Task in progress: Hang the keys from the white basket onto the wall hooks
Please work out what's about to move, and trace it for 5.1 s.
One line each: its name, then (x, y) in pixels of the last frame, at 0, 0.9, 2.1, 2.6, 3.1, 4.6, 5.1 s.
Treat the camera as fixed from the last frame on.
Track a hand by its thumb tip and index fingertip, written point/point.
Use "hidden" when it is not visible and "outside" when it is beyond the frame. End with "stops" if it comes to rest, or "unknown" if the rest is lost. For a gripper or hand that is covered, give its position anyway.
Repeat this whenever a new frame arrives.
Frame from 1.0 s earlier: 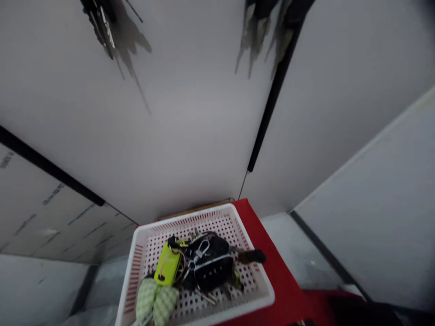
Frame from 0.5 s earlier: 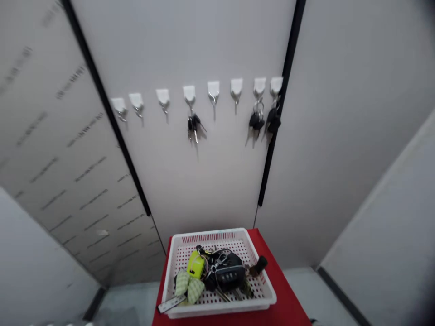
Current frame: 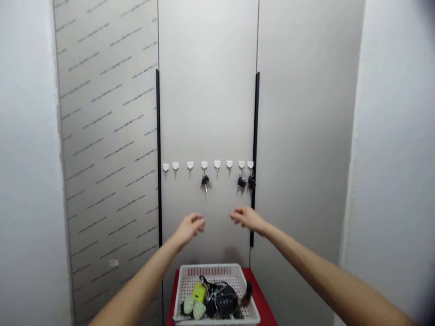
yellow key fob with green bow and black strap: (197, 298) (197, 298) (197, 298) (197, 298) (197, 298) hidden (202, 234)
small bunch of black-headed keys: (205, 181) (204, 162) hidden hidden hidden hidden hidden
black keys on a large ring: (241, 181) (241, 164) hidden hidden hidden hidden hidden
bunch of large black keys: (251, 182) (251, 182) (257, 163) hidden hidden hidden hidden
left hand: (204, 224)/(205, 223) (206, 163)/(206, 161) (212, 294)/(219, 281) (199, 235)/(202, 247) (204, 195)/(210, 216) unknown
right hand: (230, 201)/(231, 202) (242, 164)/(240, 167) (256, 162)/(256, 164) (226, 234)/(229, 246) (230, 195)/(227, 214) (218, 290)/(216, 285) (215, 286)/(213, 283)

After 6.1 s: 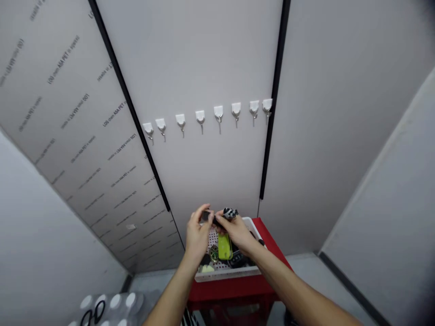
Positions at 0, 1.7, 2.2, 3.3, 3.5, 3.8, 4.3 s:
yellow key fob with green bow and black strap: (224, 237) (154, 174) (161, 182) stops
black car key fob with leather strap: (238, 260) (238, 260) (238, 260) (234, 245) (227, 213) (234, 188) (201, 242)
left hand: (211, 216)/(210, 209) (139, 134)/(141, 135) (149, 162)/(149, 156) (218, 249)/(219, 242) (232, 242)/(230, 230) (213, 224)/(216, 222) (201, 208)/(200, 206)
right hand: (216, 214)/(216, 218) (151, 137)/(150, 139) unknown

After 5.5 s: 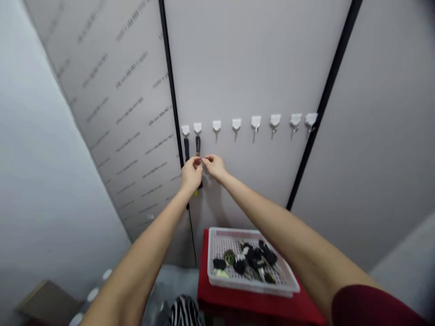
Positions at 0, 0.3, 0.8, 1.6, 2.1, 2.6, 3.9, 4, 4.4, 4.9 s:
key bunch with round green charm: (230, 257) (230, 256) (229, 254) (237, 231) (230, 217) (223, 182) (214, 154) stops
black keys with silver clip: (240, 265) (240, 265) (240, 265) (240, 265) (240, 265) (240, 265) hidden hidden (231, 249) (235, 235)
left hand: (200, 167)/(201, 160) (228, 249)/(233, 244) (230, 249)/(232, 243) (244, 231)/(244, 228) (231, 209)/(231, 208) (224, 170)/(224, 170) (243, 271)/(244, 261) (240, 272)/(242, 267) (233, 239)/(231, 239) (235, 223)/(230, 224)
right hand: (203, 161)/(203, 162) (238, 250)/(235, 249) (250, 260)/(243, 261) (244, 240)/(238, 237) (242, 210)/(241, 214) (230, 171)/(229, 173) (263, 270)/(254, 257) (264, 269)/(254, 256) (259, 266)/(251, 253) (241, 239)/(240, 242)

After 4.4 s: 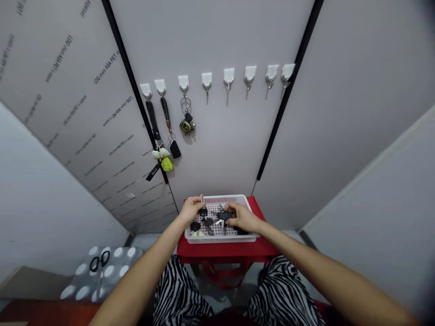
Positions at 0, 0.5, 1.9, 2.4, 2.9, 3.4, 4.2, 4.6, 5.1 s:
black keys with silver clip: (204, 213) (207, 200) (208, 144) (208, 117) (208, 123) stops
black-headed keys on a ring: (221, 226) (221, 226) (221, 226) (221, 226) (218, 221) (213, 215) (217, 194) (223, 156) (229, 92)
left hand: (207, 204)/(206, 204) (207, 189)/(203, 192) (201, 132)/(203, 128) (204, 129)/(207, 124) (216, 221)/(218, 214) (209, 214)/(210, 209) (216, 189)/(218, 191) (220, 148)/(221, 149) (225, 103)/(228, 94)
right hand: (230, 223)/(224, 213) (213, 203)/(213, 206) (208, 131)/(206, 134) (206, 101)/(205, 106) (228, 220)/(222, 214) (232, 217)/(225, 213) (222, 193)/(217, 191) (227, 146)/(226, 154) (233, 83)/(231, 88)

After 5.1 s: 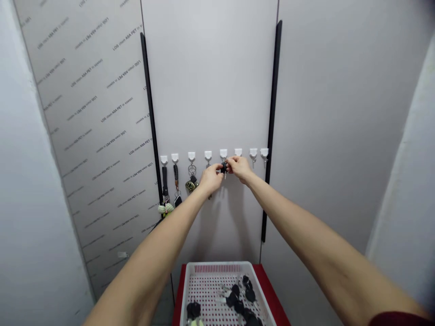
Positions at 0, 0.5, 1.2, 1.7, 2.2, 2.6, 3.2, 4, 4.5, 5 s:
small bunch of black-headed keys: (233, 295) (233, 295) (227, 283) (231, 248) (239, 175) (238, 172) stops
black keys on a large ring: (249, 291) (249, 291) (249, 291) (249, 291) (249, 291) (249, 291) (247, 294) (243, 268) (260, 195) (256, 172)
bunch of large black keys: (251, 318) (251, 318) (251, 318) (251, 318) (251, 318) (251, 318) (250, 317) (224, 289) (225, 284) (225, 284)
left hand: (221, 175)/(223, 168) (218, 264)/(221, 256) (227, 293)/(229, 283) (226, 253)/(228, 244) (236, 184)/(236, 176) (237, 190)/(237, 181) (244, 320)/(245, 305) (229, 274)/(229, 271) (251, 207)/(252, 200) (249, 193)/(250, 187)
right hand: (226, 162)/(225, 164) (231, 256)/(226, 252) (234, 281)/(234, 286) (233, 241)/(234, 245) (240, 169)/(241, 171) (243, 166)/(240, 167) (248, 298)/(245, 297) (242, 258)/(240, 254) (259, 186)/(257, 183) (260, 163)/(254, 161)

